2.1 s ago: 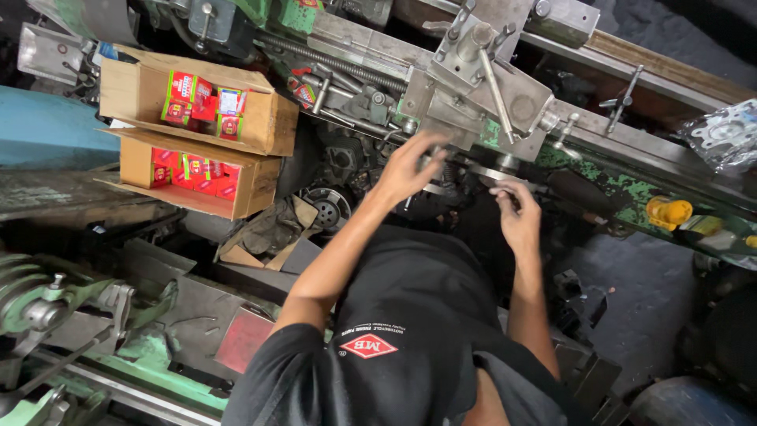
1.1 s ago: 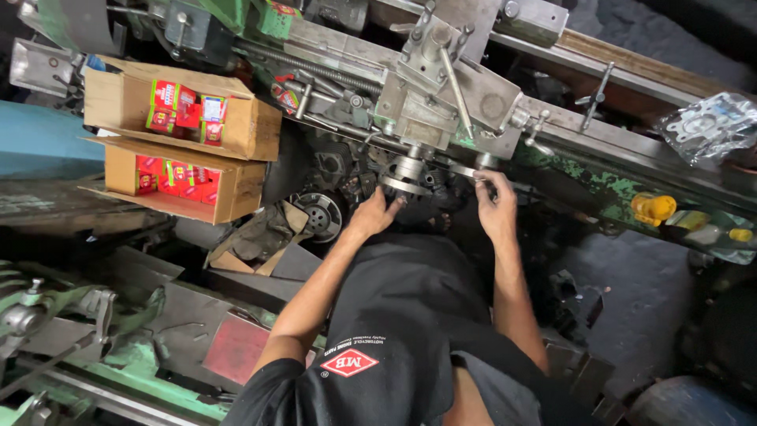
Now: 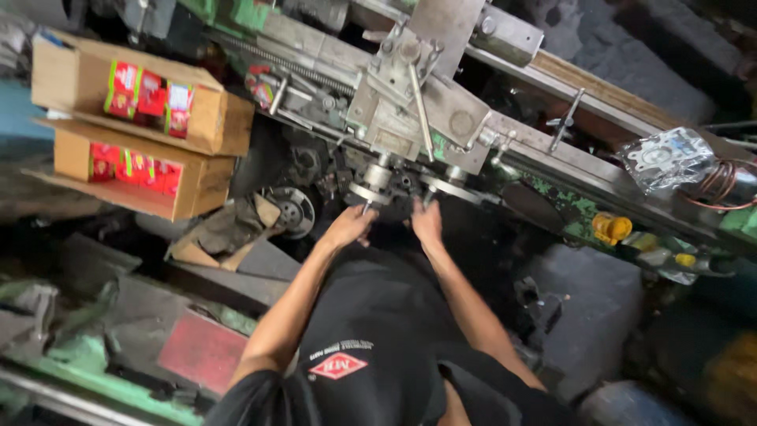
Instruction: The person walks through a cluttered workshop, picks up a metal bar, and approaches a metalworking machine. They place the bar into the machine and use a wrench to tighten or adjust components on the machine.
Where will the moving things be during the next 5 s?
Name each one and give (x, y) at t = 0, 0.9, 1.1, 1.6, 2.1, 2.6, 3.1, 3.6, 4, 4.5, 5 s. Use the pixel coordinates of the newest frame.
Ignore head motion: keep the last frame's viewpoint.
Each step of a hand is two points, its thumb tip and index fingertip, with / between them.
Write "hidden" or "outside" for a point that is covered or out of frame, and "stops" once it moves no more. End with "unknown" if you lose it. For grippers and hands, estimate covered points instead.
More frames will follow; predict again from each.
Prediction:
small steel cross-slide handwheel: (369, 193) (353, 192) (348, 193) (344, 187) (333, 180) (325, 175) (323, 173) (322, 173) (326, 177) stops
large steel carriage handwheel: (451, 189) (433, 186) (432, 186) (427, 182) (420, 177) (413, 173) (409, 169) (413, 171) (414, 176) (417, 183) (419, 183)
left hand: (383, 204)/(380, 217) (366, 201)/(358, 203) (361, 196)/(352, 189) (362, 195)/(351, 185) (349, 190)/(349, 182) (335, 178)/(323, 171) (323, 175)/(310, 173) (311, 180)/(302, 168) (318, 193)/(309, 174) (329, 199)/(322, 179) (331, 195)/(317, 167)
right hand: (412, 189)/(418, 193) (434, 199)/(452, 196) (419, 196)/(434, 189) (411, 187)/(434, 185) (379, 176)/(389, 180) (371, 170)/(383, 172) (366, 175)/(398, 168) (372, 176)/(398, 173) (368, 170)/(377, 180) (409, 198)/(408, 208) (413, 198)/(422, 202)

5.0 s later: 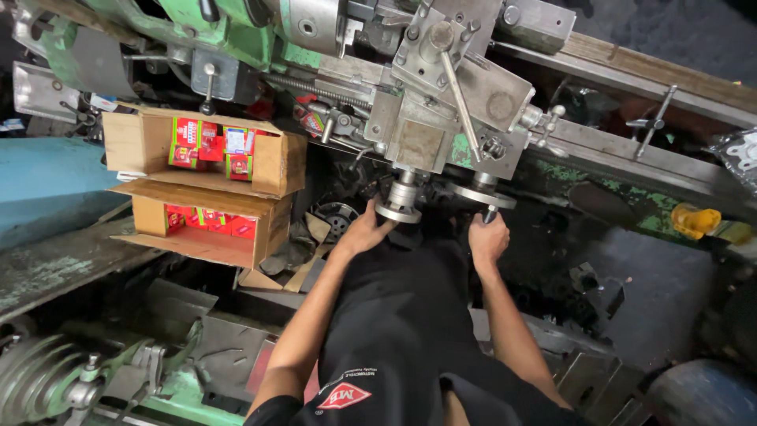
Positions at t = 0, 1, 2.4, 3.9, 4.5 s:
left hand: (397, 222)/(377, 192) (410, 209)/(384, 194) (411, 213)/(382, 192) (378, 127)/(377, 120) (378, 130)/(377, 123)
right hand: (479, 213)/(487, 215) (490, 219)/(511, 209) (468, 73)/(486, 45) (472, 63)/(477, 46) (473, 61)/(476, 43)

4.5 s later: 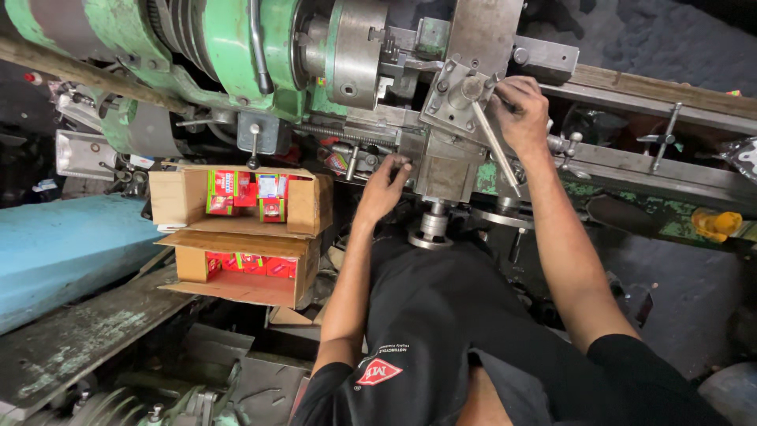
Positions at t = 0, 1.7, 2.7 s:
bent metal socket wrench: (504, 101) (570, 251) (572, 275)
left hand: (408, 167)/(405, 160) (424, 59)/(417, 48) (462, 98)/(449, 89)
right hand: (493, 99)/(496, 83) (560, 263)/(556, 267) (563, 285)/(558, 289)

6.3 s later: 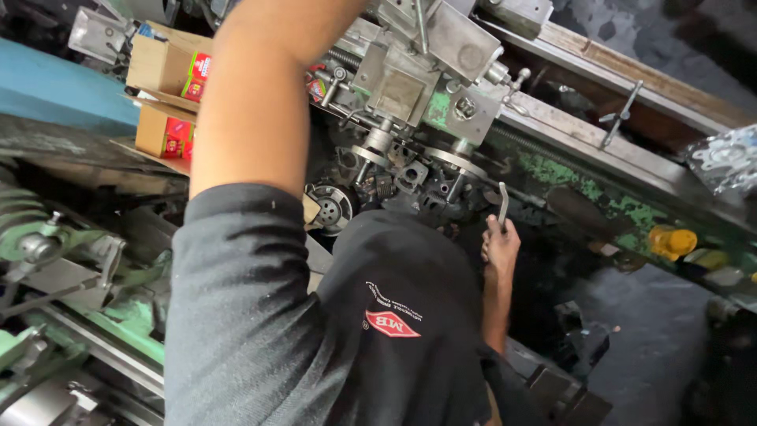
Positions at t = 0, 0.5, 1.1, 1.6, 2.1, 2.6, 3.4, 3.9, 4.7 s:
bent metal socket wrench: (503, 207) (496, 208) (495, 207) (495, 204) (494, 194) (479, 188) (474, 175) (470, 165) (411, 189)
right hand: (490, 217)/(490, 225) (486, 218)/(487, 228) (485, 213)/(485, 222) (486, 214)/(485, 222) (484, 204)/(483, 211) (472, 199)/(472, 206) (499, 167)/(501, 175) (442, 169)/(449, 167) (414, 199)/(419, 187)

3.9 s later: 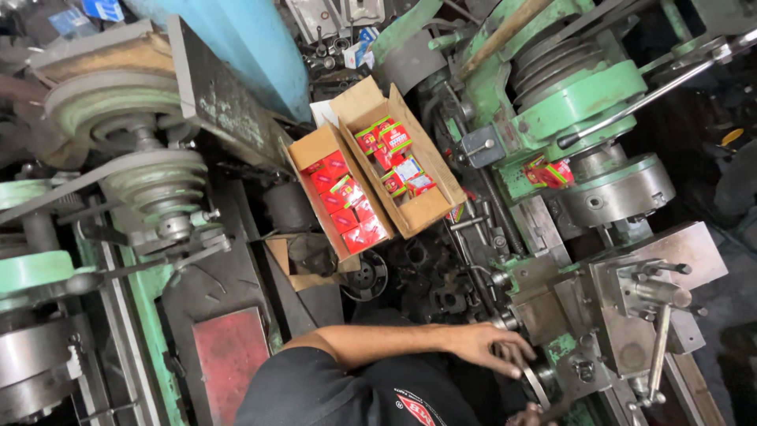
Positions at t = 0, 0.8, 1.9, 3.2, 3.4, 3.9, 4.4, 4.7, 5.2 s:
bent metal socket wrench: (554, 412) (487, 385) outside (460, 401) (456, 395) (456, 403) (451, 409) (437, 414) (425, 414)
left hand: (512, 373)/(530, 356) (480, 358)/(495, 357) outside (432, 392)/(436, 379) (429, 382)/(436, 373) (436, 391)/(442, 382) (440, 408)/(437, 392) (422, 408)/(417, 402) (310, 347)/(310, 343)
right hand: (524, 387)/(531, 391) (480, 389)/(491, 383) outside (462, 411)/(463, 402) (460, 411)/(464, 400) (461, 419)/(462, 405) (442, 417)/(445, 403) (423, 419)/(426, 407) outside/(423, 404)

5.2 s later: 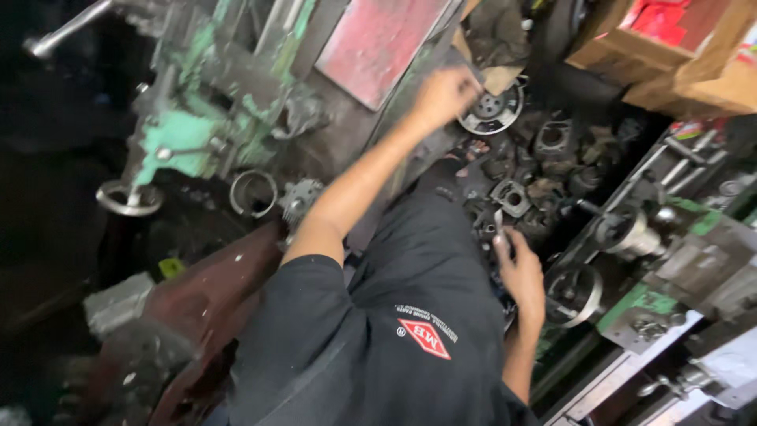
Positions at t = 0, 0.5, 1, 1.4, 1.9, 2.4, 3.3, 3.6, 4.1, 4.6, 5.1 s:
bent metal socket wrench: (503, 234) (556, 257) (532, 261) (537, 272) (555, 332) (521, 376) (527, 361) (538, 349) (570, 334) (603, 344) (596, 349)
small metal tool bit: hidden hidden hidden (530, 122) (560, 306) (520, 345) (526, 332) (546, 329) (582, 311) (635, 300) (618, 317)
left hand: (476, 89)/(475, 87) outside outside (532, 123)/(525, 118) (561, 316)/(578, 316) (561, 340)/(603, 322) (554, 330)/(572, 336) (548, 336)/(571, 336) (590, 317)/(602, 320) (627, 295)/(647, 297) (629, 314)/(644, 323)
right hand: (497, 239)/(505, 228) (547, 260)/(554, 253) (529, 264)/(534, 259) (531, 265)/(536, 258) (545, 311)/(552, 307) (516, 353)/(520, 351) (518, 337)/(519, 338) (528, 326)/(533, 326) (564, 311)/(567, 310) (597, 315)/(600, 318) (597, 313)/(601, 320)

